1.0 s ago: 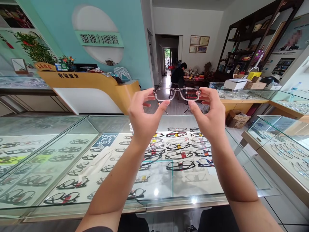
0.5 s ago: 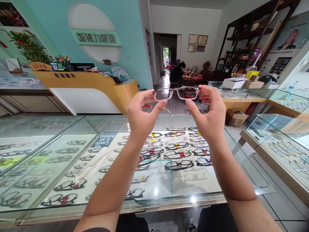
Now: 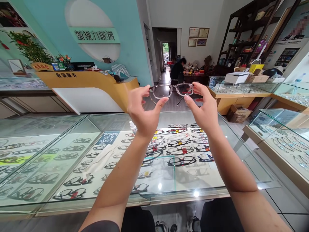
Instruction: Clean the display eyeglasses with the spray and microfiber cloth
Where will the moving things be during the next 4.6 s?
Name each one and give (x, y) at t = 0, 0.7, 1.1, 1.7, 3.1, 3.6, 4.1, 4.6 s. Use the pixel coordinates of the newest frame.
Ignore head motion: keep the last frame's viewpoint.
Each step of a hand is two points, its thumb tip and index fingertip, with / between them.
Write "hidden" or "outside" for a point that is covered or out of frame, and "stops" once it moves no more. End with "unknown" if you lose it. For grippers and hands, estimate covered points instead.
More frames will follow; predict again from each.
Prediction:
clear-framed eyeglasses: (173, 90) (172, 90) (169, 87) (162, 89) (167, 94) (168, 93) (167, 94) (171, 92)
left hand: (168, 98)/(150, 87) (168, 99)/(150, 86) (163, 98)/(146, 82) (160, 96)/(141, 82) (167, 101)/(143, 89) (168, 101)/(143, 88) (166, 99)/(144, 86) (168, 99)/(151, 87)
right hand: (186, 98)/(190, 83) (184, 98)/(188, 83) (184, 98)/(189, 79) (179, 103)/(181, 81) (176, 103)/(184, 84) (176, 101)/(185, 88) (175, 101)/(184, 93) (178, 102)/(190, 84)

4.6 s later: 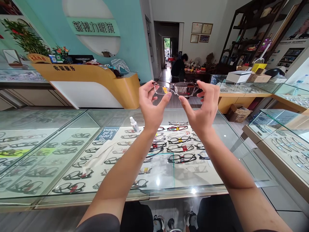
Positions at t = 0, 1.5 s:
right hand: (181, 98)/(194, 80) (195, 88)/(189, 86)

